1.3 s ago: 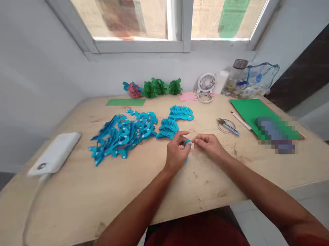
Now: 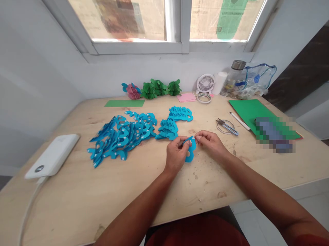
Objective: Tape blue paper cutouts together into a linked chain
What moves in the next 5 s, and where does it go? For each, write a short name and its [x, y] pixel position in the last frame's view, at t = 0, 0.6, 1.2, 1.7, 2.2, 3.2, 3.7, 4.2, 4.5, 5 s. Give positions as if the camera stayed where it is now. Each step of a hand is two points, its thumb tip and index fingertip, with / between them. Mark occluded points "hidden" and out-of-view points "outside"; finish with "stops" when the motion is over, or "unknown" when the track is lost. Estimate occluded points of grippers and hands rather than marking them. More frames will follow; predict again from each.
blue paper cutout: [191, 149] [191, 148] [191, 147] [192, 149] [192, 149] [196, 141] [194, 144] [192, 142] [189, 139] [185, 137]
thread snips: [228, 127] [228, 127] [228, 127] [228, 127] [228, 127] [228, 127] [228, 127] [224, 123] [231, 118] [230, 125]
left hand: [190, 142]/[191, 142] [190, 142]/[191, 143] [191, 144]/[193, 144] [190, 145]/[194, 144] [191, 144]/[194, 144] [198, 147]/[195, 136] [193, 145]/[193, 146] [189, 144]/[191, 146] [186, 141]/[187, 149] [183, 138]/[187, 149]
right hand: [196, 138]/[195, 140] [195, 139]/[194, 143] [196, 138]/[195, 144] [193, 141]/[194, 145] [192, 144]/[196, 145] [199, 136]/[200, 138] [201, 133]/[199, 137] [224, 127]/[225, 124] [228, 123]/[230, 118] [229, 129]/[229, 130]

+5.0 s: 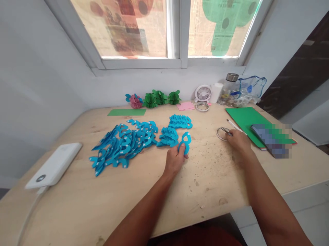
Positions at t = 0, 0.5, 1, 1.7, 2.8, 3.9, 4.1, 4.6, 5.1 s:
blue paper cutout: [186, 143] [190, 153] stops
thread snips: [227, 132] [229, 133] [206, 144] [190, 176] [204, 147] stops
thin roll of tape: [223, 134] [224, 134] [196, 137] [178, 156] [182, 162] stops
left hand: [183, 144]/[187, 155] [186, 147]/[182, 158] [183, 143]/[179, 134] [184, 142]/[182, 149] [196, 153]/[191, 160] [197, 154]/[192, 163] stops
right hand: [227, 136]/[227, 136] [227, 134]/[229, 137] [204, 143]/[204, 146] [188, 167]/[195, 171] [201, 138]/[195, 151] [201, 141]/[199, 153] stops

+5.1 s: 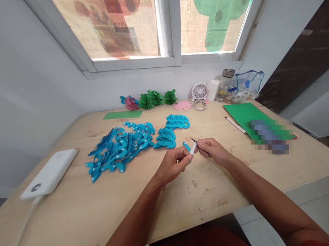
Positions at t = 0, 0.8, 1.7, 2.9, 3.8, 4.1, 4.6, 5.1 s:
right hand: [197, 142]/[195, 154] [195, 148]/[193, 153] [199, 141]/[195, 154] [198, 143]/[197, 156] [196, 149]/[199, 156] stops

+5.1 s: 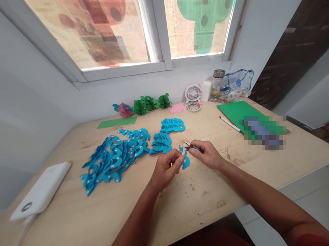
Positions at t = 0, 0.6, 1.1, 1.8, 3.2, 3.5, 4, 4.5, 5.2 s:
right hand: [188, 151]/[190, 154] [189, 149]/[189, 157] [190, 151]/[189, 158] [188, 153]/[191, 157] [187, 152]/[193, 157] [187, 152]/[193, 158] [188, 151]/[193, 157] [188, 150]/[190, 154] [190, 145]/[192, 150]

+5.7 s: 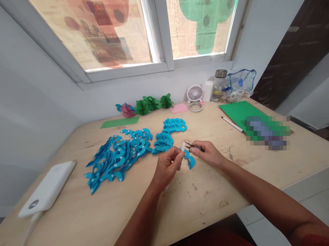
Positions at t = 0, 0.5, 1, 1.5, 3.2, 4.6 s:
thread snips: [193, 146] [193, 147] [193, 147] [194, 146] [220, 124] [195, 144]
left hand: [184, 154]/[181, 162] [185, 154]/[181, 162] [185, 154]/[182, 162] [185, 154]/[182, 162] [218, 140]/[218, 137] [180, 145]/[180, 141]
right hand: [190, 150]/[193, 156] [190, 151]/[193, 157] [190, 150]/[193, 157] [190, 149]/[194, 157] [215, 125]/[216, 131] [191, 148]/[195, 146]

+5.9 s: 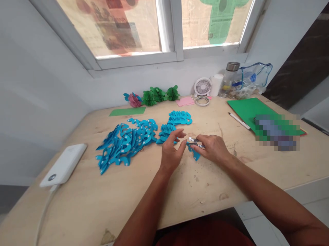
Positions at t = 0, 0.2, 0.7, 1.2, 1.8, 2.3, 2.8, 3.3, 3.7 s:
thread snips: [195, 142] [194, 142] [194, 144] [195, 145] [195, 145] [195, 144] [197, 140] [201, 137] [200, 137]
left hand: [185, 141]/[184, 131] [187, 143]/[188, 131] [187, 143]/[192, 133] [187, 143]/[193, 135] [188, 143]/[192, 133] [188, 143]/[190, 133] [186, 142]/[181, 130] [194, 145]/[184, 132] [194, 146]/[185, 132]

